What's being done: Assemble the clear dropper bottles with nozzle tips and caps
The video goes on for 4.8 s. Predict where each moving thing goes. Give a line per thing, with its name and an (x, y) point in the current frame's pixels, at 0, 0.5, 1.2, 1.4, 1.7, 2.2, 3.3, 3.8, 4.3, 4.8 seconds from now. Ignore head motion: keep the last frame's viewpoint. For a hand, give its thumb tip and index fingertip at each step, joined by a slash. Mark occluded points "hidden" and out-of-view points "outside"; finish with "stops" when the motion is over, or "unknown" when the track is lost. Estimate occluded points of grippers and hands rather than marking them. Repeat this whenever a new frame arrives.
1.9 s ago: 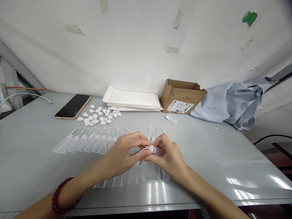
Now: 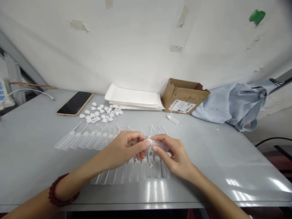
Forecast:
clear dropper bottle: (158, 145) (156, 145) (158, 146) (158, 146) (156, 146) (157, 149) (172, 129) (175, 122) stops
white bottle cap: (150, 142) (150, 145) (150, 143) (149, 144) (150, 147) (149, 146) (167, 127) (169, 119) (171, 121) (171, 121)
white bottle cap: hidden hidden hidden hidden hidden hidden hidden hidden (106, 115) (112, 116)
left hand: (151, 141)/(148, 151) (146, 149)/(150, 151) (149, 140)/(148, 148) (149, 142)/(149, 151) (150, 150)/(151, 150) (153, 145)/(151, 153) (126, 123)/(129, 124) (104, 119)/(106, 121) (107, 117)/(108, 116) (113, 117)/(113, 115)
right hand: (154, 147)/(150, 144) (154, 142)/(150, 142) (152, 148)/(150, 141) (153, 148)/(150, 141) (155, 142)/(152, 141) (155, 152)/(152, 147) (168, 124)/(169, 127) (175, 123)/(175, 121) (173, 134)/(174, 134) (171, 153)/(167, 138)

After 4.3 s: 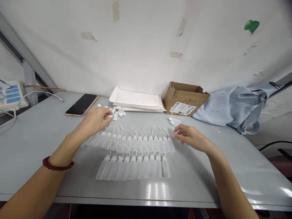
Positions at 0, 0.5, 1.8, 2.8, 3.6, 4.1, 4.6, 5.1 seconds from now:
clear dropper bottle: (166, 145) (166, 145) (157, 143) stops
clear dropper bottle: (171, 145) (171, 144) (180, 143) stops
white bottle cap: (110, 116) (116, 116) (153, 137) (150, 141) stops
left hand: (111, 117)/(112, 117) (117, 117)/(117, 116) (154, 138)/(154, 134) (153, 141)/(151, 145) (152, 141)/(148, 150) (149, 142)/(151, 144) (149, 144)/(148, 152) (152, 144)/(151, 150)
right hand: (174, 135)/(175, 134) (171, 153)/(168, 139) (153, 144)/(150, 139) (156, 144)/(151, 140) (155, 145)/(149, 140) (153, 146)/(150, 141) (155, 146)/(148, 142) (158, 144)/(151, 137)

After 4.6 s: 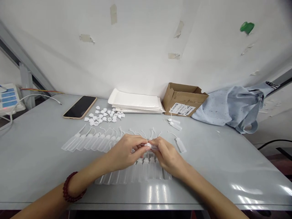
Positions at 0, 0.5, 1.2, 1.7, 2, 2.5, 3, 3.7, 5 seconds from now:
clear dropper bottle: (154, 147) (155, 146) (154, 148) (154, 152) (154, 151) (186, 119) (184, 120) (179, 121) (179, 121)
clear dropper bottle: (180, 145) (180, 145) (180, 145) (180, 145) (180, 145) (180, 145) (180, 145) (180, 144) (157, 143)
white bottle cap: (148, 145) (150, 145) (149, 146) (149, 149) (149, 148) (183, 115) (177, 118) (175, 119) (175, 119)
white bottle cap: hidden hidden hidden hidden hidden hidden hidden (115, 122) (146, 137)
left hand: (149, 147)/(147, 154) (151, 147)/(151, 152) (148, 150)/(150, 151) (151, 151)/(148, 160) (150, 152)/(150, 153) (113, 120)/(115, 119) (116, 121)/(118, 121) (116, 123)/(116, 125) (150, 139)/(150, 140)
right hand: (155, 148)/(148, 145) (157, 146)/(151, 139) (150, 152)/(149, 151) (151, 155)/(149, 153) (148, 155)/(146, 151) (181, 120)/(182, 117) (181, 118)/(181, 111) (178, 148)/(178, 138) (158, 145)/(151, 140)

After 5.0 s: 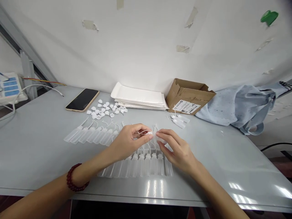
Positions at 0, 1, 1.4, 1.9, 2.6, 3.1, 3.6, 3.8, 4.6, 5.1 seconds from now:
clear dropper bottle: (162, 139) (161, 143) (161, 145) (160, 148) (161, 148) (159, 149) (160, 149) (161, 151) (163, 153) (163, 154)
white bottle cap: (150, 133) (155, 139) (154, 141) (155, 144) (157, 144) (154, 147) (156, 147) (156, 149) (158, 150) (158, 151)
left hand: (154, 135)/(154, 136) (157, 140)/(156, 141) (155, 141)/(154, 144) (157, 144)/(156, 145) (157, 147)/(160, 146) (156, 148)/(158, 149) (157, 148)/(157, 146) (157, 148)/(156, 150) (158, 151)/(156, 155) (158, 150)/(154, 158)
right hand: (162, 142)/(155, 136) (156, 145)/(154, 140) (157, 147)/(152, 137) (155, 149)/(151, 136) (154, 149)/(152, 134) (154, 149)/(152, 135) (156, 151)/(153, 136) (154, 153)/(152, 137) (156, 160)/(151, 140) (157, 161)/(151, 140)

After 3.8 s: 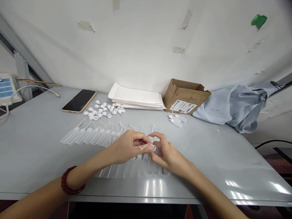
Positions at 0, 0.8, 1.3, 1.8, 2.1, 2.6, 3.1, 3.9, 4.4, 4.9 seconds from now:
clear dropper bottle: (157, 150) (160, 151) (160, 152) (160, 151) (160, 152) (159, 152) (157, 145) (186, 112) (184, 115) (181, 114)
white bottle cap: (153, 148) (155, 149) (154, 150) (155, 149) (155, 151) (154, 151) (150, 144) (182, 109) (178, 113) (176, 114)
left hand: (154, 148)/(153, 150) (155, 150)/(154, 154) (155, 149)/(151, 157) (154, 148)/(153, 154) (153, 152)/(153, 156) (153, 152)/(153, 155) (149, 145)/(151, 146) (116, 111)/(118, 110) (112, 117)/(123, 113) (113, 117)/(119, 117)
right hand: (152, 153)/(149, 137) (154, 159)/(148, 140) (154, 160)/(148, 140) (153, 158)/(148, 140) (153, 160)/(148, 141) (153, 160)/(147, 143) (151, 150)/(150, 139) (186, 114)/(185, 108) (185, 115)/(181, 111) (164, 142)/(161, 136)

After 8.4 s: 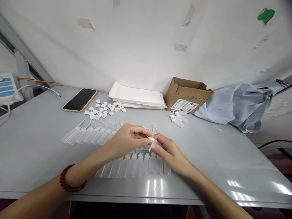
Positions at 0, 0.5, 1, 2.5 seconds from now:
white bottle cap: (152, 141) (154, 148) stops
left hand: (153, 140)/(155, 138) (156, 150)/(158, 148) (157, 147)/(156, 146) (157, 146)/(154, 150)
right hand: (151, 142)/(151, 147) (158, 141)/(165, 158) (159, 140)/(163, 158) (157, 138)/(164, 156)

